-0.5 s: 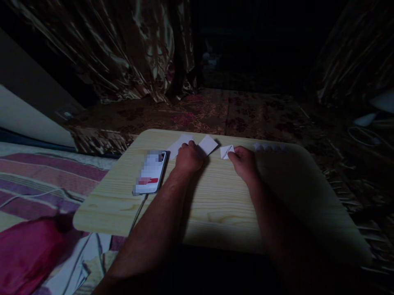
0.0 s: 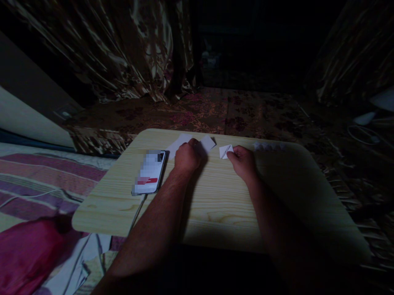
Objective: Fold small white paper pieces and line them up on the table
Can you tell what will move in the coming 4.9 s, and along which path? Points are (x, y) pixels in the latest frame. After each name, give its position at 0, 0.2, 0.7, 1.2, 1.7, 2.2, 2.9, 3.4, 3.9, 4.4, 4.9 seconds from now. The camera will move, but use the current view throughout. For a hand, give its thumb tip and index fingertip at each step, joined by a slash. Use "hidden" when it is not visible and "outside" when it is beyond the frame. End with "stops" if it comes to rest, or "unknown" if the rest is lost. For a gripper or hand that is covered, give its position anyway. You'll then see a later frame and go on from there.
small folded white paper piece: (226, 152) (226, 152) (226, 151) (226, 152) (225, 152) (225, 152) (225, 152) (224, 152) (223, 154) (219, 157) (219, 156)
stack of white paper slips: (206, 145) (206, 144) (200, 142) (185, 140) (179, 137) stops
single white paper slip: hidden hidden (208, 147) (202, 147) (202, 147) (202, 147) (205, 147) (207, 148) (191, 152) stops
left hand: (196, 154)/(197, 144) (196, 152)/(196, 143) (191, 148)/(191, 148) (179, 145)/(175, 138) (190, 148)/(188, 144) (196, 147)/(189, 144) (206, 155)/(199, 149) (201, 154)/(201, 149) (223, 154)/(218, 155) (220, 150)/(218, 153) (220, 147)/(217, 153)
right hand: (229, 152)/(230, 157) (229, 153)/(230, 156) (229, 152)/(229, 156) (229, 153)/(230, 157) (228, 153)/(229, 157) (228, 153)/(229, 158) (227, 154)/(229, 158) (227, 154)/(229, 158) (225, 155)/(227, 157) (222, 157)/(225, 160) (221, 156)/(222, 155)

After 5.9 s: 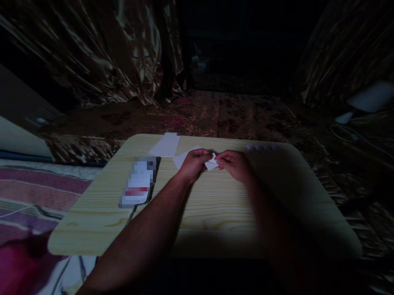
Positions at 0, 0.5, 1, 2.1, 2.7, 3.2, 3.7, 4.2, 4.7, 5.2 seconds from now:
left hand: (214, 156)/(211, 159) (215, 160)/(212, 162) (217, 163)/(214, 163) (219, 166)/(215, 165) (219, 165)/(216, 164) (219, 166)/(216, 165) (218, 160)/(215, 161) (217, 157)/(214, 160) stops

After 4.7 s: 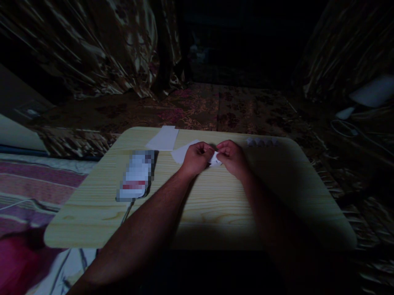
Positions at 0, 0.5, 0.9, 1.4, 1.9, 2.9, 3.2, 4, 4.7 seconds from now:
small folded white paper piece: (215, 159) (215, 159) (215, 160) (215, 159) (216, 162) (216, 151) (216, 152) (211, 146) (212, 147)

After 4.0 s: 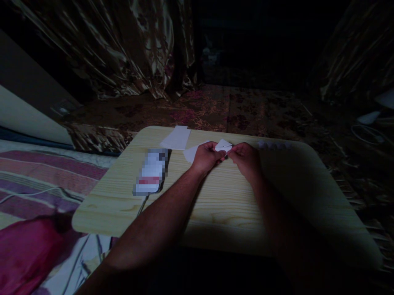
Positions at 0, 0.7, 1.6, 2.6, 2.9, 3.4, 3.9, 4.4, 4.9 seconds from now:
right hand: (229, 152)/(232, 151) (229, 152)/(231, 150) (230, 154)/(227, 155) (228, 152)/(229, 155) (228, 153)/(229, 156) (230, 154)/(230, 157) stops

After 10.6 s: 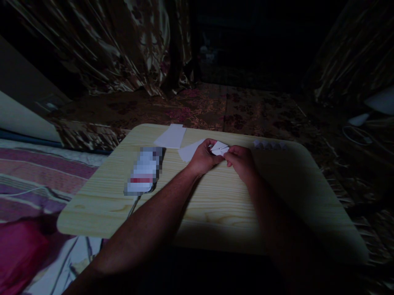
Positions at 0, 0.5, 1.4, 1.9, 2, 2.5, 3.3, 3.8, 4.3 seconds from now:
left hand: (227, 159)/(219, 145) (227, 160)/(220, 146) (228, 161)/(221, 148) (228, 161)/(222, 148) (228, 161)/(221, 148) (227, 160)/(221, 148) (226, 159)/(220, 148) (219, 144)/(218, 149) (218, 148)/(215, 150)
right hand: (225, 155)/(227, 159) (225, 155)/(228, 158) (225, 155)/(226, 158) (225, 155)/(225, 156) (225, 155)/(224, 156) (225, 155)/(228, 158) (225, 156)/(227, 158) (225, 155)/(226, 156) (223, 153)/(222, 147)

